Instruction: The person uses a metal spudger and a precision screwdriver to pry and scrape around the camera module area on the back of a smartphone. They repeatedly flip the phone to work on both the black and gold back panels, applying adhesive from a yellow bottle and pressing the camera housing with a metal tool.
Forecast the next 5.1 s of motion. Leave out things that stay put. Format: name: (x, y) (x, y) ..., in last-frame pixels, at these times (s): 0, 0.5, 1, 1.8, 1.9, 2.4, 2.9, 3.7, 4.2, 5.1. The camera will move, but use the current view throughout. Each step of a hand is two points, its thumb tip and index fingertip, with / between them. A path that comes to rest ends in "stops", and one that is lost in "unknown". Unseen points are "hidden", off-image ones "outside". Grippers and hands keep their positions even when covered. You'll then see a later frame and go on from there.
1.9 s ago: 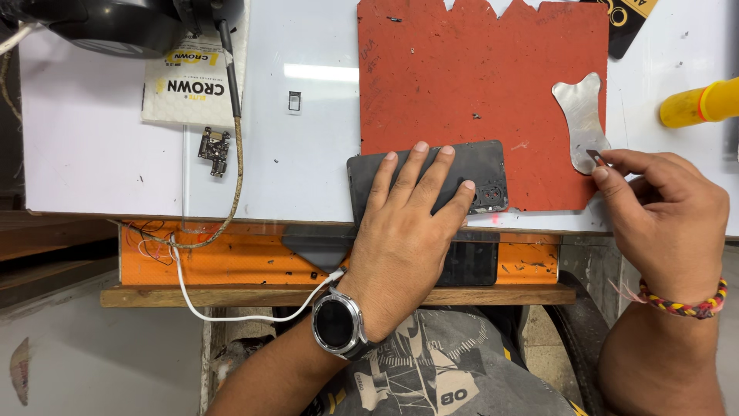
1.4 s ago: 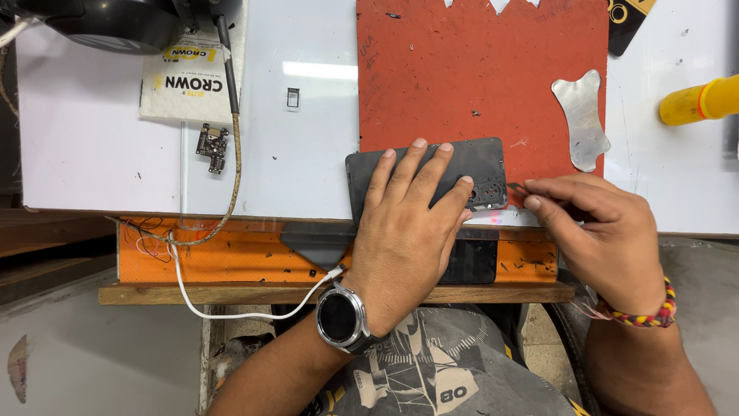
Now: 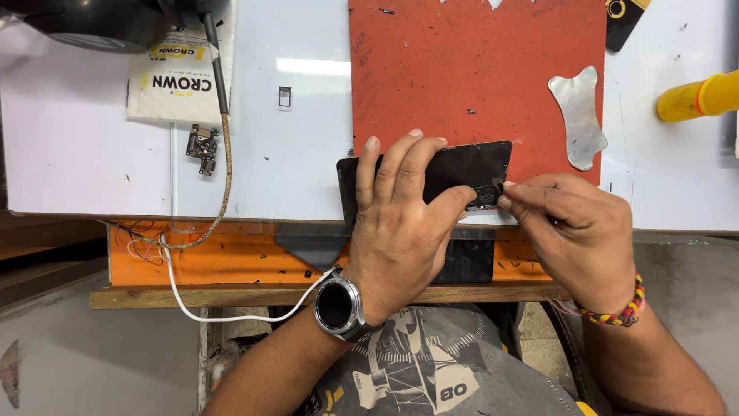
small thin metal blade: (498, 185) (499, 186) (472, 203) (490, 220) (488, 220) (463, 244) (448, 270) hidden hidden hidden
left hand: (463, 213)/(467, 198) (460, 212)/(465, 198) (463, 211)/(464, 186) (420, 203)/(445, 174) (420, 214)/(440, 186) (438, 246)/(439, 223) (428, 262)/(440, 235) (441, 222)/(428, 202) (416, 232)/(428, 210) (430, 275)/(434, 262)
right hand: (517, 201)/(508, 188) (506, 204)/(506, 188) (478, 220)/(484, 205) (503, 237)/(511, 222) (489, 243)/(498, 223) (483, 247)/(486, 235) (458, 280)/(463, 267) (442, 275)/(443, 261) stops

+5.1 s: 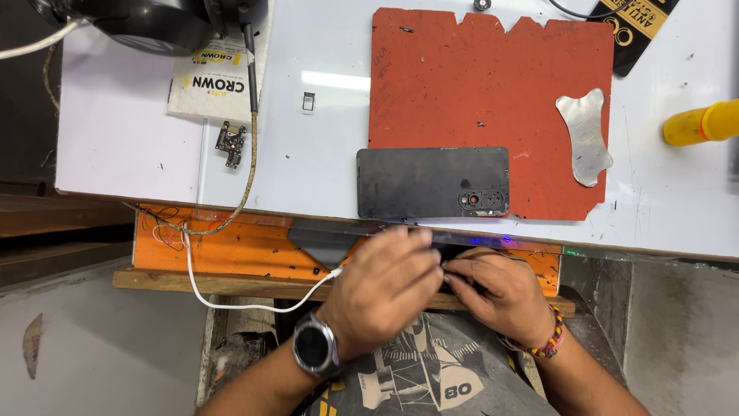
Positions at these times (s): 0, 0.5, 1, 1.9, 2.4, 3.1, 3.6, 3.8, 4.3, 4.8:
silver precision screwdriver: hidden hidden (472, 257) (507, 298) (530, 324) (552, 256) (492, 270) (472, 270) (469, 267) (469, 262)
orange drawer with wooden front: (344, 268) (343, 286) (345, 295) stops
left hand: (434, 279)/(439, 267) (395, 332)/(401, 320) (399, 280)/(409, 258) (466, 255)/(454, 170) (460, 231)/(458, 174) (468, 225)/(458, 172) (467, 225)/(460, 172) (458, 229)/(459, 173) (454, 235)/(458, 176) (456, 227)/(456, 178)
right hand: (449, 279)/(449, 265) (441, 306)/(442, 293) (436, 326)/(435, 311) (477, 273)/(479, 257) (562, 346)/(539, 326) (551, 268)/(550, 251) (483, 284)/(491, 274) (457, 284)/(456, 275) (459, 282)/(450, 269) (455, 277)/(449, 265)

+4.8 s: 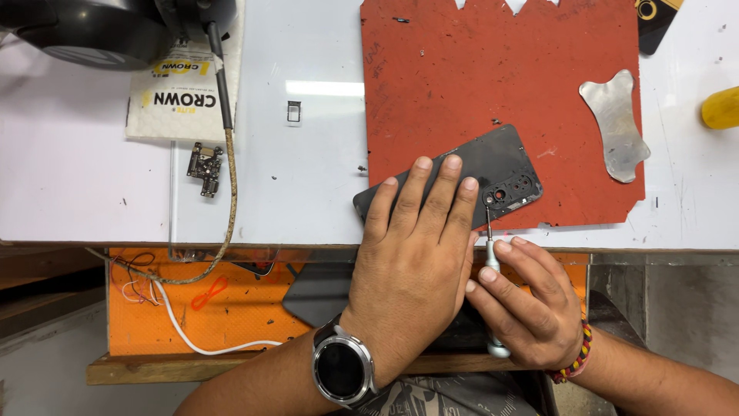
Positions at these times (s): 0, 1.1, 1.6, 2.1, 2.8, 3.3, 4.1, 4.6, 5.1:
silver precision screwdriver: (493, 280) (499, 268) (534, 269) (493, 265) (495, 261) (516, 265) (585, 243) (575, 261) (538, 268)
left hand: (473, 241)/(469, 185) (478, 247)/(471, 200) (478, 249)/(476, 205) stops
right hand: (475, 294)/(468, 283) (489, 288)/(473, 274) (524, 294)/(504, 286) (462, 292)/(455, 273) (465, 291)/(453, 279) (510, 294)/(483, 294) (584, 265)/(559, 268) (567, 285)/(556, 278) (521, 286)/(512, 283)

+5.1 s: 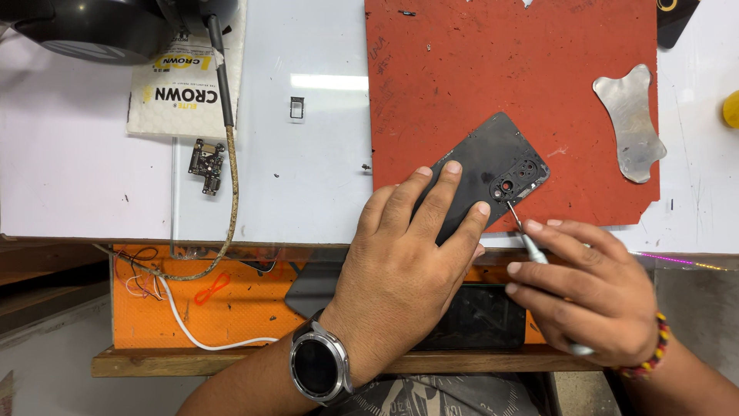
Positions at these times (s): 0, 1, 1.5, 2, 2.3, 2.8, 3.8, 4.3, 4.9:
black phone back panel: (464, 196) (466, 197) (466, 198) (468, 197) (455, 195) (444, 190) stops
silver precision screwdriver: (545, 269) (564, 251) (554, 230) (591, 178) (629, 185) (701, 174) (720, 166) stops
flat curved metal spudger: (629, 122) (629, 122) (629, 122) (629, 122) (629, 122) (629, 122) (628, 119) (629, 125) (541, 145)
left hand: (479, 250)/(481, 209) (481, 251)/(482, 210) (481, 254)/(481, 210) (482, 256)/(483, 213) (452, 251)/(476, 215) (446, 250)/(465, 214) (454, 252)/(464, 216) stops
right hand: (527, 287)/(518, 284) (548, 273)/(534, 267) (531, 226)/(543, 192) (560, 160)/(571, 164) (590, 170)/(602, 156) (660, 164)/(665, 164) (615, 162)/(658, 119) (638, 153)/(627, 136) (567, 167)/(562, 146)

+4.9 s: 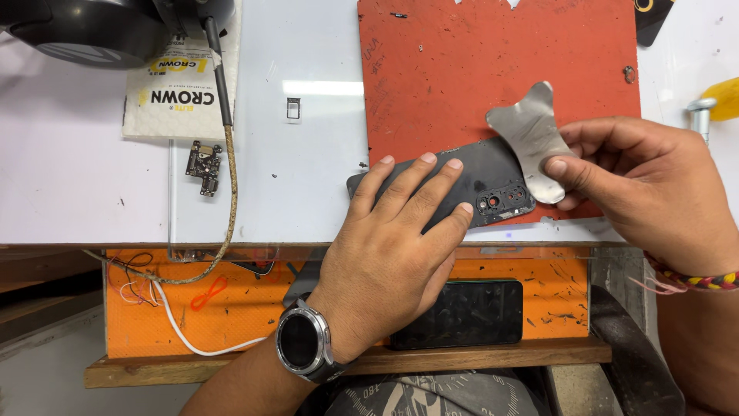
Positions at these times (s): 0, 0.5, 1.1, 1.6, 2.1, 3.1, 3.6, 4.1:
flat curved metal spudger: (532, 140) (509, 149) (510, 148) (534, 151) (541, 158) (540, 149) stops
yellow adhesive bottle: (719, 101) (719, 101) (719, 101) (719, 101) (719, 101) (719, 101) (724, 114) (688, 141)
left hand: (454, 247)/(465, 211) (450, 245)/(465, 219) (448, 246)/(466, 219) (448, 243)/(464, 219) (447, 244)/(464, 217) (452, 233)/(447, 201) (462, 238)/(431, 172) (464, 240)/(435, 171)
right hand: (557, 162)/(552, 143) (546, 167)/(531, 145) (542, 167)/(534, 153) (549, 184)/(557, 162) (547, 187)/(557, 164) (735, 120)/outside (683, 127)/(736, 89) (662, 157)/(683, 131)

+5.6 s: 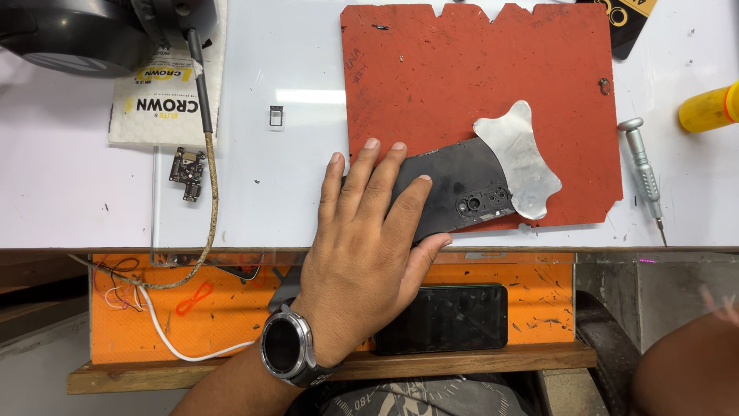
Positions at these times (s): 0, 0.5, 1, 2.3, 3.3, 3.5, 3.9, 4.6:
flat curved metal spudger: (518, 158) (526, 162) (512, 162) (551, 150) (479, 171) (477, 170) (514, 146) (679, 92)
left hand: (449, 244)/(422, 181) (451, 246)/(434, 187) (449, 243)/(444, 205) (454, 258)/(447, 213) (457, 255)/(451, 222) (458, 256)/(451, 220) (456, 250)/(450, 197) (433, 220)/(457, 211)
right hand: (672, 154)/(686, 131) (552, 193)/(560, 155) (542, 189)/(541, 169) (552, 185)/(556, 154) (512, 180)/(501, 166) (512, 179)/(503, 163) (531, 172)/(525, 154) (658, 169)/(690, 146)

